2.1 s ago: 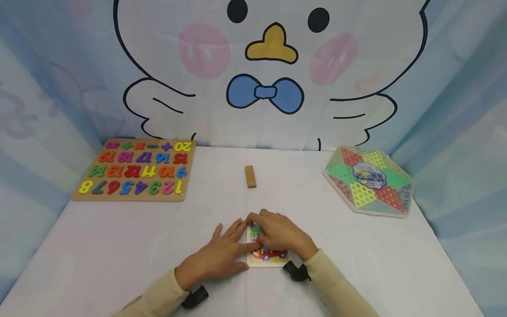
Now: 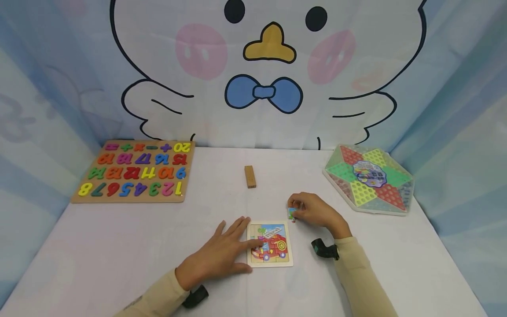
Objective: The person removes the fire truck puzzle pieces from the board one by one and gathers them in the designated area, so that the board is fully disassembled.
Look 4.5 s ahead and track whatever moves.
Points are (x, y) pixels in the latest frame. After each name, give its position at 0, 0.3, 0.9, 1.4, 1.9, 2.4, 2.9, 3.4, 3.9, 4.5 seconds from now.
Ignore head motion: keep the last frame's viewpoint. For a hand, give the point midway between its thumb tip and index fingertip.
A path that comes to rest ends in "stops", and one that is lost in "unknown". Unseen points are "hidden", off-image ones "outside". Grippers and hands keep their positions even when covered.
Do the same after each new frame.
left hand: (260, 256) (259, 255) (250, 255) (249, 254) unknown
right hand: (293, 212) (291, 212) (289, 211) (259, 229) (258, 230) (257, 230) (257, 229) (258, 228) (258, 227) (259, 223)

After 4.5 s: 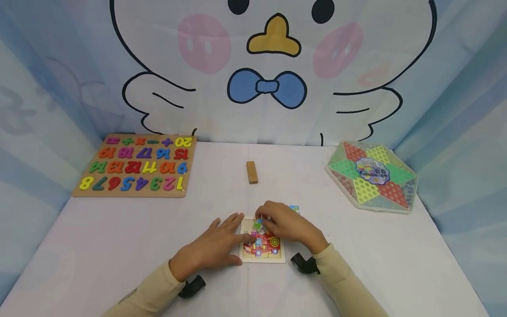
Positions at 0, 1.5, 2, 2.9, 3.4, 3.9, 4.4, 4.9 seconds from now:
edge puzzle piece with tree and white ladder: (261, 225) (263, 225) (261, 225) (290, 205) (308, 210) stops
right hand: (261, 220) (262, 222) (262, 221) (290, 203) (309, 208) stops

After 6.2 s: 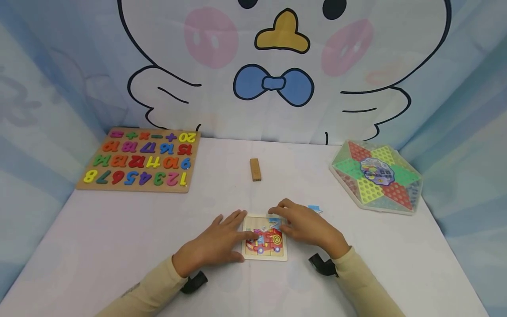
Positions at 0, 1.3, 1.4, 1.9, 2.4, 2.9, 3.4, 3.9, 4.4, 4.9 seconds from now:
corner puzzle piece with sky, ladder and red tab: (275, 223) (276, 222) (276, 223) (276, 222) (278, 222) (278, 222) (322, 204) (330, 210) stops
right hand: (276, 220) (274, 223) (274, 223) (274, 223) (275, 221) (276, 221) (319, 202) (330, 207) (327, 208) (326, 207)

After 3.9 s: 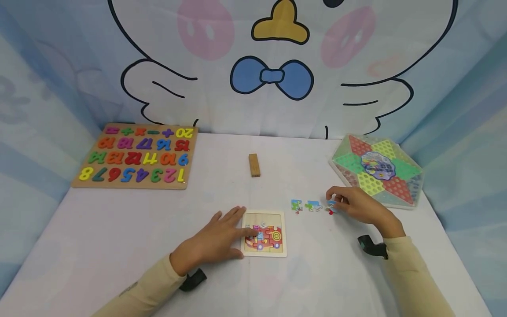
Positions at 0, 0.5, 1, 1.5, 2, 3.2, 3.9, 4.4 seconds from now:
right hand: (330, 203) (327, 204) (326, 203) (323, 200) (267, 222) (261, 228) (255, 230) (253, 230)

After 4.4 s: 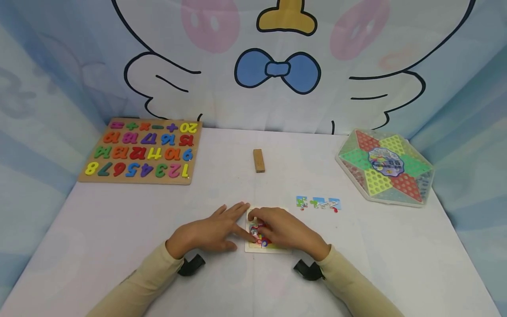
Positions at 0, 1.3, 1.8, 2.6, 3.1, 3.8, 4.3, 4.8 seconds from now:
edge puzzle piece with red truck cab: (255, 226) (303, 215) stops
right hand: (257, 227) (302, 213) (301, 214) (300, 214) (299, 205) (267, 224) stops

